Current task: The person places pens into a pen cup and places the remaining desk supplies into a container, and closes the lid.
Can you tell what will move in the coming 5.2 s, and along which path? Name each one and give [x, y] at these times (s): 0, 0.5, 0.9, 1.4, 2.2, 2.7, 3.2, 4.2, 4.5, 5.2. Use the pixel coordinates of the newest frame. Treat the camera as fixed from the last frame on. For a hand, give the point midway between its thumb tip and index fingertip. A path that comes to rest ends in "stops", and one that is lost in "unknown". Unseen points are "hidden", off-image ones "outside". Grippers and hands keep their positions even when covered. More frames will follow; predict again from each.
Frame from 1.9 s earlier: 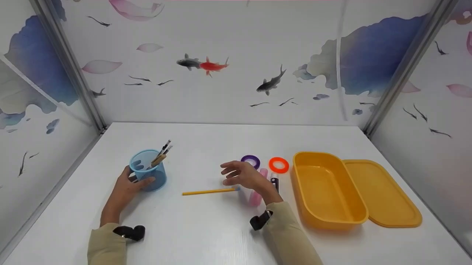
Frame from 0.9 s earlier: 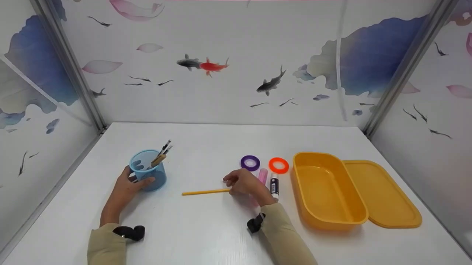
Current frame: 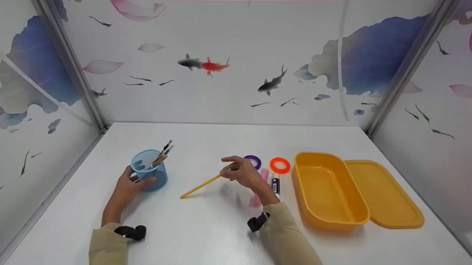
yellow pencil with blue cap: [206, 183] [213, 174] [210, 166] [200, 139] [175, 129] [167, 140] [163, 149] [161, 154] stops
right hand: [225, 168] [230, 153] [229, 146] [226, 121] [200, 113] [188, 123] [181, 133] [175, 142] [176, 142] [207, 145]

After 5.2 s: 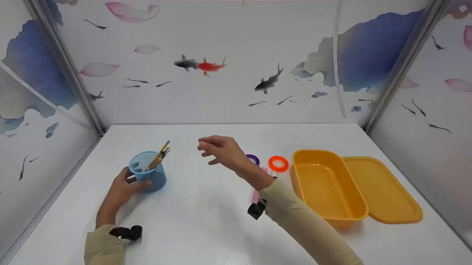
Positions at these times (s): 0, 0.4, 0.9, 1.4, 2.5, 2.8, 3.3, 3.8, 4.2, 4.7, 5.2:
long pink plastic case: [256, 194] [256, 194] [256, 194] [256, 194] [256, 194] [256, 194] [256, 194] [256, 194] [256, 194] [264, 186] [264, 186]
left hand: [149, 173] [147, 175] [145, 178] [140, 177] [171, 149] [215, 168] [238, 183] [252, 180] [261, 178] [266, 178] [267, 181]
right hand: [204, 145] [239, 149] [290, 153] [325, 150] [356, 171] [354, 178] stops

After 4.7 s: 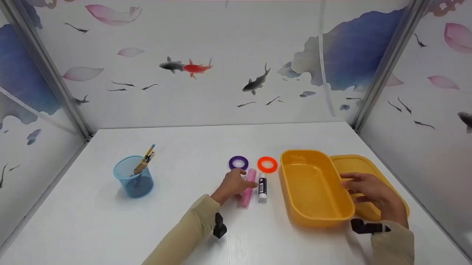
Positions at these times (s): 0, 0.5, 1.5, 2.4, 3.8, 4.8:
long pink plastic case: [248, 188] [249, 188] [281, 179] [321, 190] [330, 200] [330, 200]
left hand: [254, 180] [256, 182] [288, 173] [326, 186] [309, 176] [272, 174]

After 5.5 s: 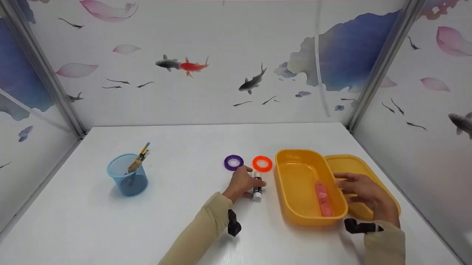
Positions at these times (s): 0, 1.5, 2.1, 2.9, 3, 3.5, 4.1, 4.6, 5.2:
black and white glue stick: [257, 186] [294, 172] [312, 182] [316, 196] stops
left hand: [262, 178] [298, 165] [315, 175] [318, 186] [319, 187] [312, 174] [282, 151] [257, 144] [239, 150]

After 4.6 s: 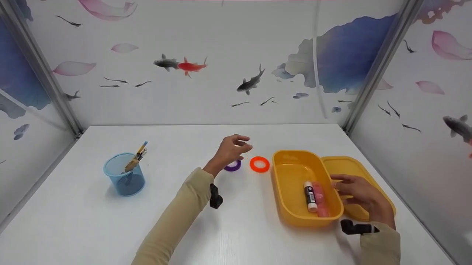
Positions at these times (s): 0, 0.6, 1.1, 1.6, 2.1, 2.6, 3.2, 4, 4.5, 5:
purple tape roll: [232, 164] [232, 164] [232, 164] [232, 163] [232, 162] [235, 162] [246, 161] [269, 170] [287, 177] [298, 182]
left hand: [255, 144] [237, 150] [234, 159] [234, 161] [235, 161] [239, 161] [251, 162] [274, 170] [292, 177] [304, 183]

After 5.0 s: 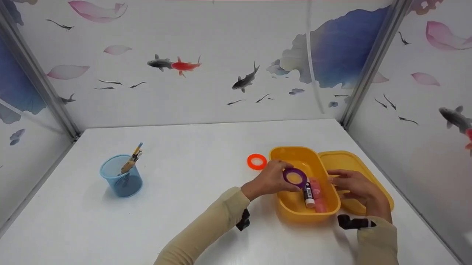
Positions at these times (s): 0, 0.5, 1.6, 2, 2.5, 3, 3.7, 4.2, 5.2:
purple tape roll: [295, 178] [297, 182] [291, 197] stops
orange tape roll: [257, 162] [257, 162] [257, 162] [257, 162] [257, 162] [257, 161] [257, 162] [257, 162] [264, 152]
left hand: [300, 179] [302, 183] [279, 157] [261, 149] [258, 152] [261, 156] [262, 160] [262, 160] [270, 152]

